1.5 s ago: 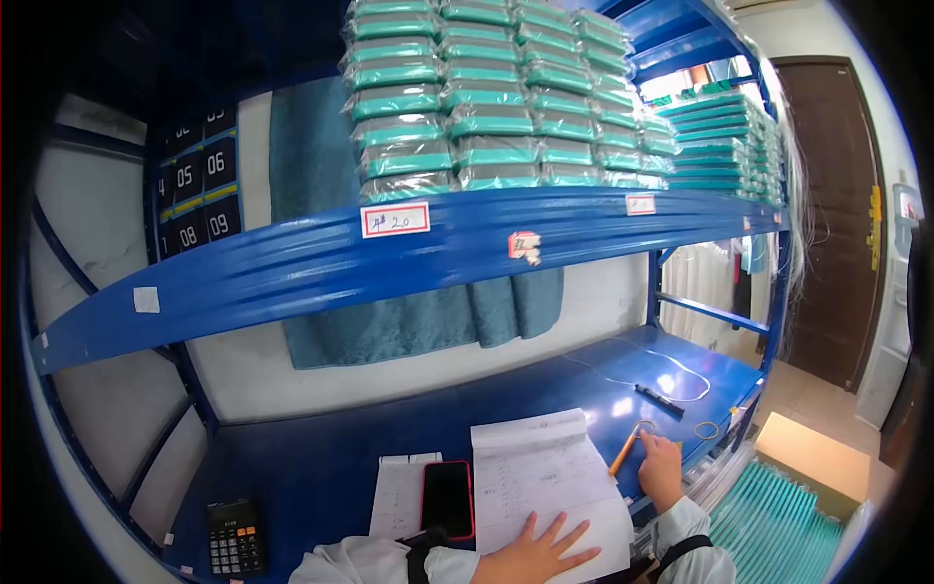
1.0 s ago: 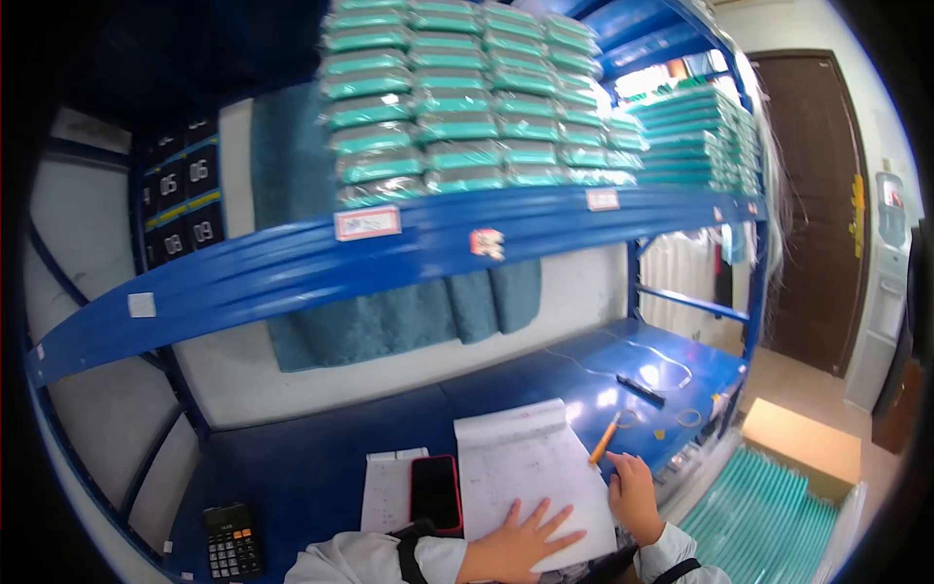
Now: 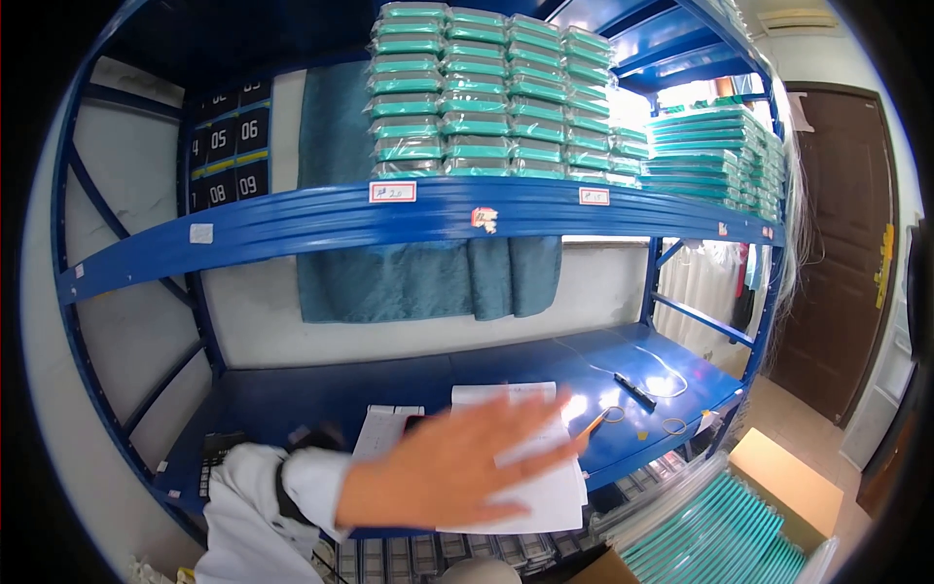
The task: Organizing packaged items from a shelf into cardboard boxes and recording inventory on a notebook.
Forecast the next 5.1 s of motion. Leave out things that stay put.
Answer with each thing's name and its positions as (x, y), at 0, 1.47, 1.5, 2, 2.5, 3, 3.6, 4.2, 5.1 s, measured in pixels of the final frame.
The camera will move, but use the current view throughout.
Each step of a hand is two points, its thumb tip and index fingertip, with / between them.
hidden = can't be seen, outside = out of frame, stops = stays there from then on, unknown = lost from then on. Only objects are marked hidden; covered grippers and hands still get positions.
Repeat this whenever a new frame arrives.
stack of long teal packages: (407, 45) (300, 83) (294, 85) (232, 129) (283, 90) (458, 336) outside outside outside
left hand: (526, 512)/(574, 440) (238, 91)/outside (227, 93)/outside (213, 207)/outside (258, 219)/(246, 42) (547, 575)/outside outside outside outside
right hand: outside outside outside outside/(640, 582) outside (645, 572)/(632, 524) outside/(465, 574) outside outside

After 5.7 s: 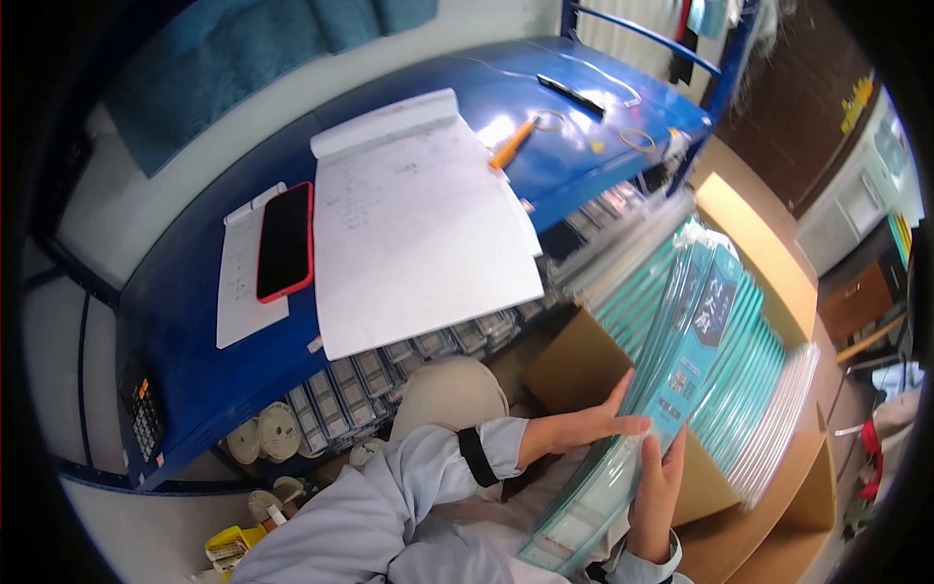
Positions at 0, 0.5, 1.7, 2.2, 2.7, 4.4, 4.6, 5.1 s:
stack of long teal packages: (657, 409) (653, 359) (639, 426) (637, 425) (639, 429) (638, 438) (637, 439) (626, 444)
orange pen: (512, 145) (512, 145) (489, 134) (488, 136) (490, 136) (496, 130) (505, 120) (517, 157)
left hand: (643, 418)/(632, 373) (628, 370)/(652, 376) (635, 409)/(650, 413) (622, 416)/(644, 404) (623, 417)/(644, 407) (621, 414)/(639, 405) (627, 415)/(646, 405) (635, 392)/(649, 394)
right hand: (652, 440)/(669, 407) (710, 221)/(701, 201) (430, 149)/(458, 161) (436, 155)/(465, 162) (437, 161)/(464, 166) (451, 151)/(475, 159) (461, 118)/(481, 141) (547, 137)/(520, 99)

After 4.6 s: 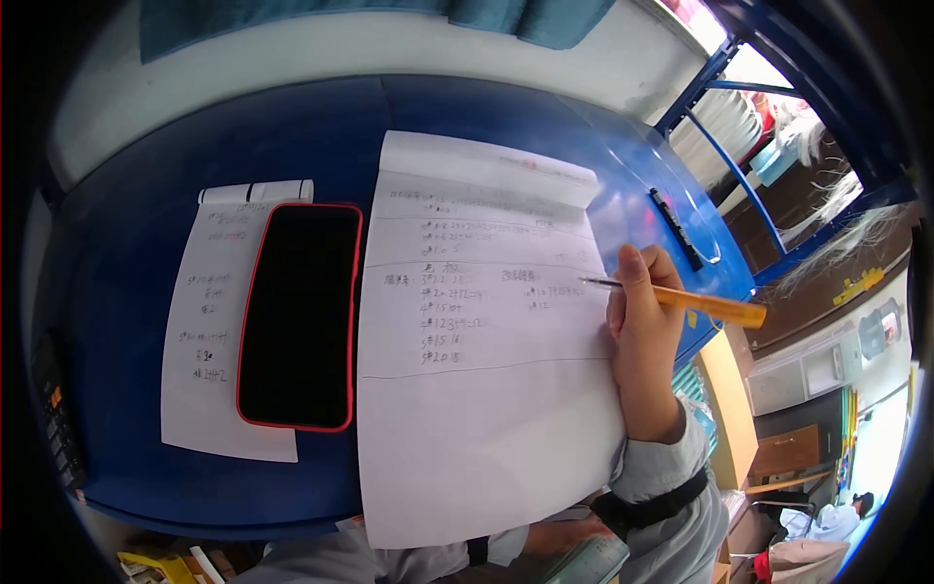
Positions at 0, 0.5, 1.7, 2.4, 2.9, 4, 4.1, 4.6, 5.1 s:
stack of long teal packages: (591, 561) (586, 569) (611, 536) (619, 563) (619, 570) (613, 578) (619, 582) (626, 580) (645, 580)
orange pen: (683, 299) (644, 317) stops
left hand: (590, 542)/(605, 533) (614, 536)/(613, 525) (609, 546)/(601, 528) (610, 582)/(604, 520) (598, 564)/(601, 522) (591, 539)/(589, 517) (586, 535)/(598, 523) (592, 540)/(593, 511) outside/(619, 540)
right hand: (625, 247)/(629, 288) (691, 321)/(697, 270) unknown

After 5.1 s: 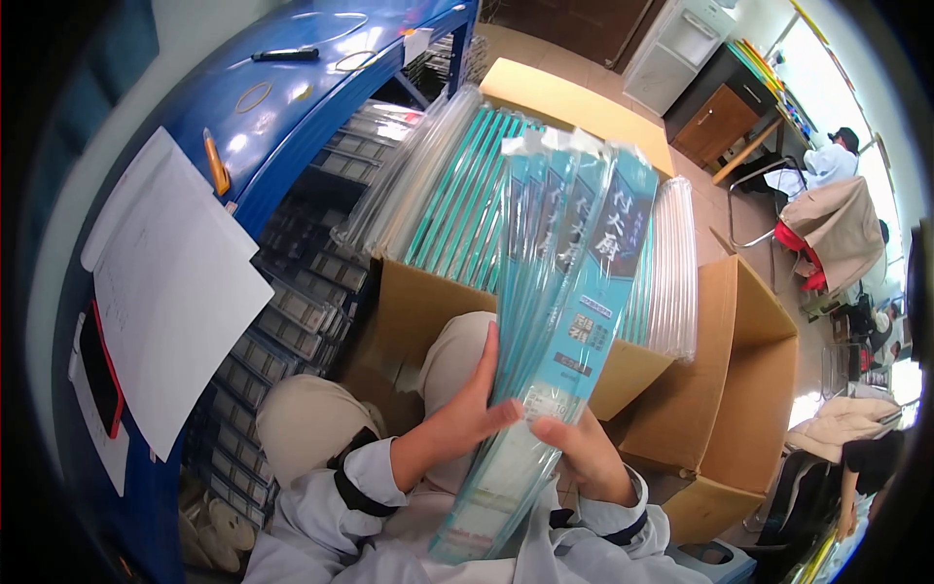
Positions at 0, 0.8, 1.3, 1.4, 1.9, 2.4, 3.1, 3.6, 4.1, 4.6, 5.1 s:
stack of long teal packages: (555, 350) (575, 285) (685, 301) (700, 314) (717, 334) (688, 369) (676, 373) (692, 373) (704, 387) (783, 236) (443, 475)
yellow rubber band: (356, 60) (356, 60) (356, 60) (356, 60) (435, 156) (584, 370) (509, 455) (596, 359) (632, 327) (582, 369) (535, 404)
left hand: (528, 413)/(489, 325) (532, 413)/(511, 299) (496, 93)/(465, 61) (410, 88)/(396, 55) (387, 69)/(378, 77) (586, 345)/(582, 344) (461, 475)/(523, 398) (473, 507)/(502, 470) (472, 416)/(514, 380) (547, 495)/(566, 400) outside/(172, 469)
right hand: (537, 424)/(524, 375) (528, 454)/(528, 341) (650, 426)/(615, 385) (653, 428)/(620, 393) (667, 438)/(652, 407) (680, 478)/(672, 444) (699, 468)/(698, 422) (715, 463)/(723, 405) (728, 491)/(757, 420) (652, 455)/(661, 378) (535, 489)/(468, 428)

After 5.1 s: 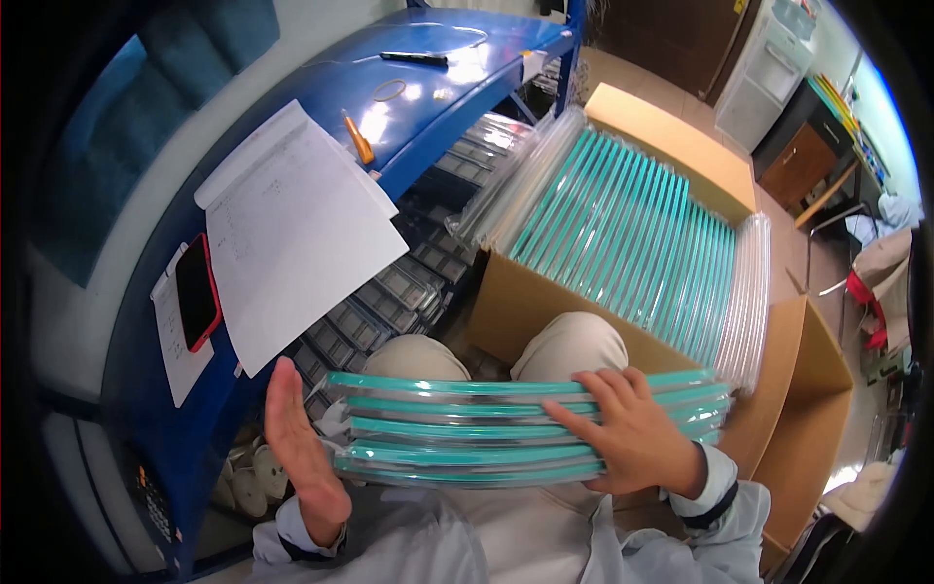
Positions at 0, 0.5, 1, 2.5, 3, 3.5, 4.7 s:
stack of long teal packages: (525, 431) (538, 406) (546, 404) (708, 256) (709, 244) (795, 322) hidden
yellow rubber band: (627, 383) (588, 401) (592, 401) hidden hidden hidden hidden
left hand: (307, 498)/(269, 376) (442, 459)/(446, 382) (448, 462)/(463, 382) (417, 388)/(399, 350) (415, 378)/(391, 343) (260, 376)/(186, 320) unknown
right hand: (592, 477)/(552, 401) (646, 428)/(691, 347) (727, 381)/(691, 346) (668, 278)/(702, 286) (664, 284)/(683, 274) (537, 283)/(545, 245) (557, 313)/(571, 304)

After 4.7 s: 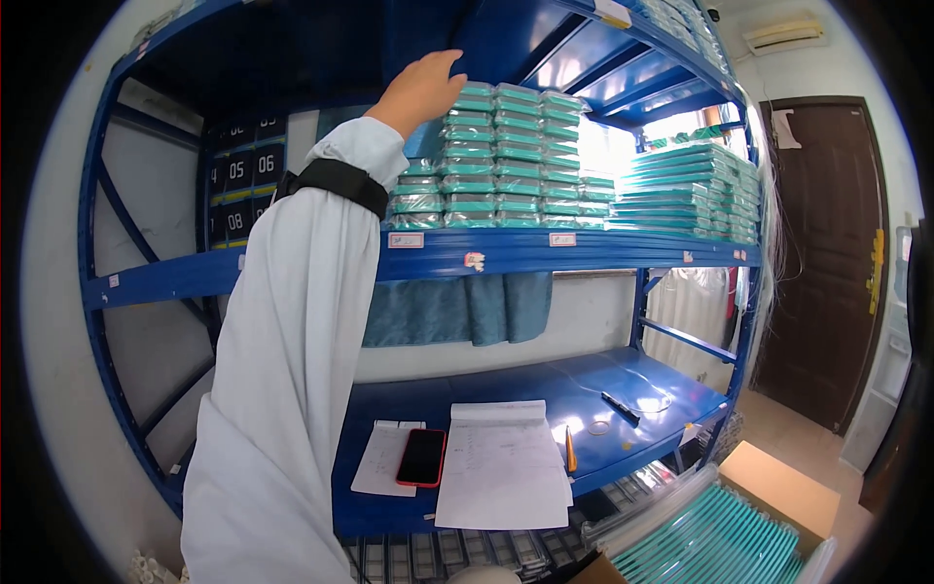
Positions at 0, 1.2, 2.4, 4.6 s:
stack of long teal packages: (416, 194) (416, 194) (416, 187) (508, 489)
single long teal package: (470, 91) (419, 137) (420, 146) hidden
left hand: (463, 79)/(457, 48) (421, 147)/(420, 128) (397, 220)/(409, 218) (444, 503)/(478, 486)
right hand: outside outside outside (621, 529)/(562, 481)

